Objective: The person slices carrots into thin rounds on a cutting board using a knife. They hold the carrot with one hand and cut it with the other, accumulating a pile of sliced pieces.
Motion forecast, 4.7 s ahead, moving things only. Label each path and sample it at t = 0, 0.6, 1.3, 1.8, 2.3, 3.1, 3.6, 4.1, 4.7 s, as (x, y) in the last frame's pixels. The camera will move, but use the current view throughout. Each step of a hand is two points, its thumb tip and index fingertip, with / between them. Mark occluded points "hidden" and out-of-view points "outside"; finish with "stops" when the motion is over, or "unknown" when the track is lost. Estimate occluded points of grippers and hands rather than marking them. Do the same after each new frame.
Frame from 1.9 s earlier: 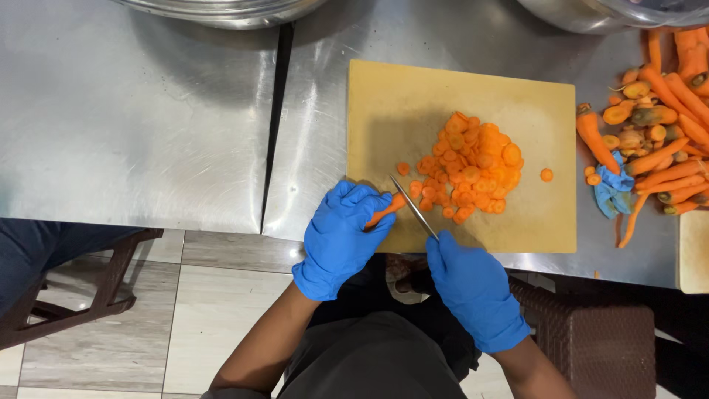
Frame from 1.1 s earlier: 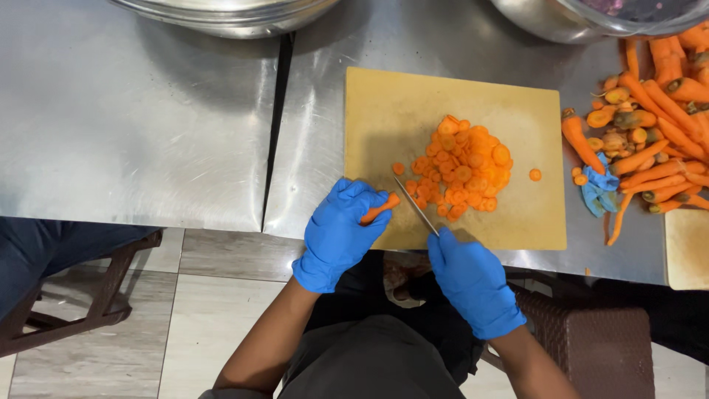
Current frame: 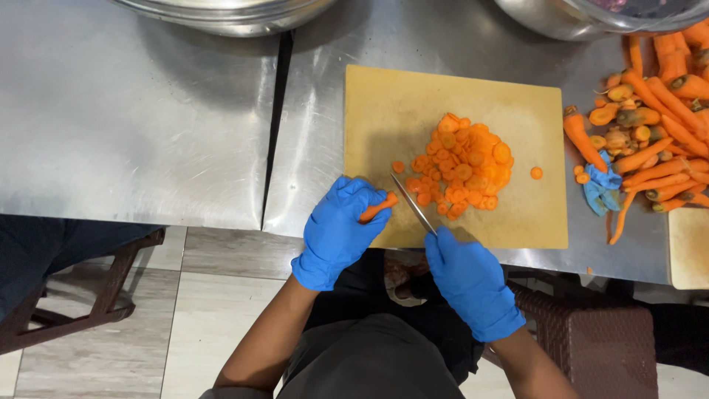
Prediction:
steel kitchen knife: (417, 208) (409, 210) (409, 214) (398, 200) (413, 213) (407, 207) (408, 211) (394, 197) (409, 211)
right hand: (430, 242)/(441, 241) (420, 242)/(431, 244) (424, 246)/(435, 246) (410, 229)/(421, 231) (425, 244)/(437, 245) (422, 232)/(434, 236) (421, 242)/(433, 244) (406, 221)/(416, 224) (422, 242)/(434, 246)

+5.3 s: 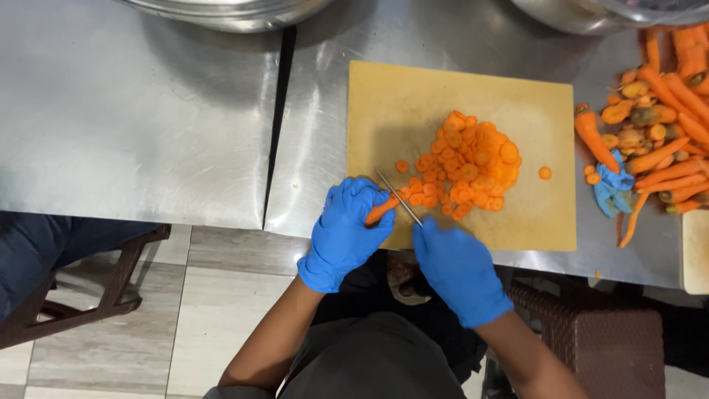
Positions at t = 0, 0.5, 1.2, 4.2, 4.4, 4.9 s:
steel kitchen knife: (404, 205) (416, 214) (406, 206) hidden (543, 191) (457, 232)
slender orange carrot: (380, 211) (381, 208) (379, 212) (405, 225) (404, 219) (421, 227)
left hand: (390, 213)/(383, 200) (388, 213)/(381, 198) (388, 214)/(382, 201) (419, 234)/(415, 211) (415, 223)/(412, 202) (431, 231)/(432, 210)
right hand: (418, 232)/(432, 236) (428, 244)/(442, 249) (420, 233)/(432, 235) (507, 200)/(506, 194) (526, 237)/(526, 231) (463, 256)/(472, 262)

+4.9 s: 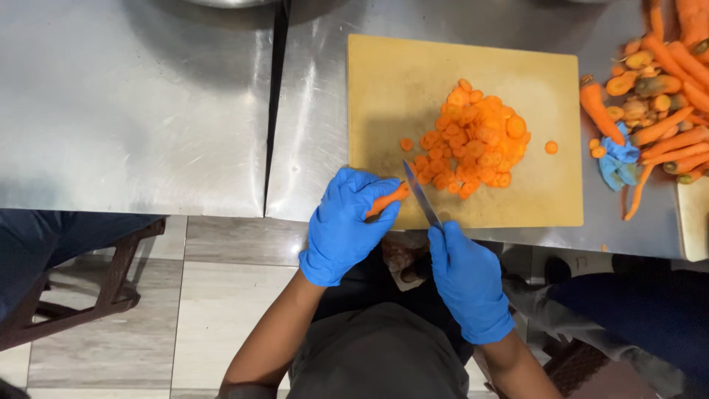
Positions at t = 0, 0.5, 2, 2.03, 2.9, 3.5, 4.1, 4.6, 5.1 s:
steel kitchen knife: (427, 206) (411, 202) (411, 204) (411, 204) (405, 208) (410, 202) stops
left hand: (395, 206)/(395, 183) (394, 203)/(389, 183) (394, 201)/(385, 190) (394, 201)/(386, 189) (398, 210)/(389, 199) (392, 201)/(384, 188) stops

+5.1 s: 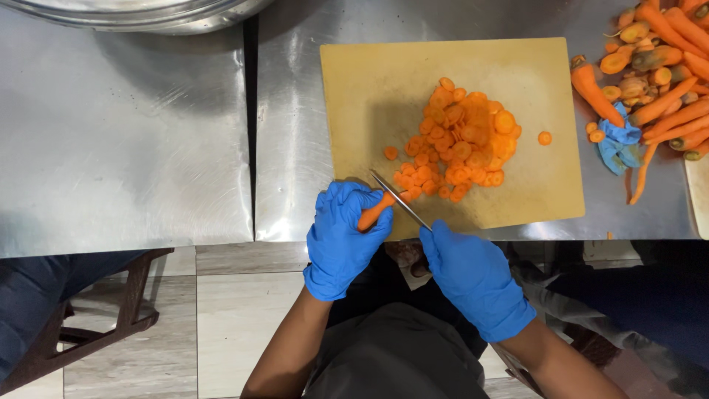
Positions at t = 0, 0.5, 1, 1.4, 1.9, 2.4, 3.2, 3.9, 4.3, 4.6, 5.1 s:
steel kitchen knife: (408, 207) (405, 204) (412, 204) (403, 202) (411, 209) (393, 201) (409, 207) (406, 209) (417, 207) (409, 209) (409, 210)
right hand: (423, 235)/(441, 243) (419, 233)/(436, 241) (426, 234)/(443, 242) (418, 231)/(434, 236) (426, 239)/(442, 245) (412, 229)/(425, 229) (424, 236)/(442, 242) (422, 237)/(438, 243) (429, 232)/(444, 238) (424, 239)/(441, 243) (423, 239)/(441, 246)

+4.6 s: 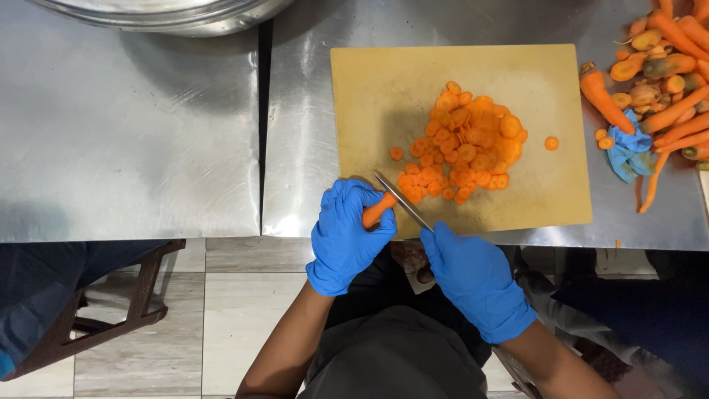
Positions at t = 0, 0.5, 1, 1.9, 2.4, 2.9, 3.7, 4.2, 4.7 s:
steel kitchen knife: (411, 208) (410, 210) (422, 204) (404, 183) (415, 190) (409, 186) (412, 191) (428, 194) (415, 195)
slender orange carrot: (377, 211) (377, 211) (381, 205) (383, 195) (378, 195) stops
left hand: (387, 210)/(377, 200) (388, 211)/(377, 201) (392, 209)/(384, 192) (391, 201)/(384, 183) stops
right hand: (425, 238)/(442, 243) (424, 238)/(442, 246) (433, 225)/(448, 229) (419, 210)/(432, 214) (427, 218)/(444, 226) (419, 207)/(435, 213) (423, 217)/(440, 226) (438, 223)/(453, 226) (426, 223)/(443, 230)

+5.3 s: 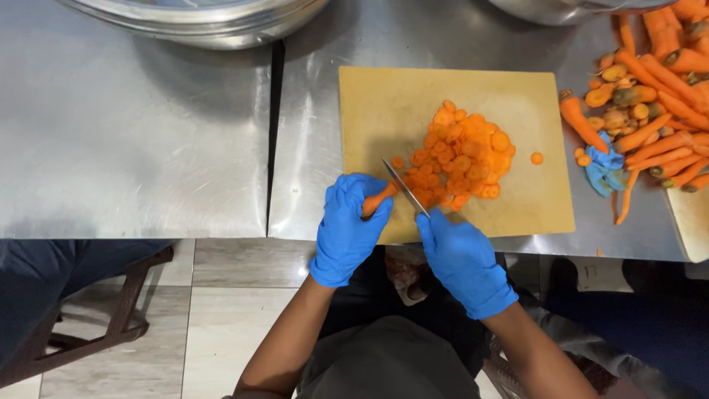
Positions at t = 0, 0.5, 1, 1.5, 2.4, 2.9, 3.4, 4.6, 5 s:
steel kitchen knife: (412, 195) (396, 185) (413, 200) (409, 201) (448, 192) (437, 194) (404, 197) (403, 199) (394, 187)
right hand: (421, 221)/(435, 226) (408, 212)/(423, 219) (424, 225)/(438, 230) (419, 227)/(435, 235) (453, 212)/(457, 195) (457, 242)/(449, 205) (429, 242)/(416, 202) (425, 243)/(414, 205) (418, 235)/(405, 196)

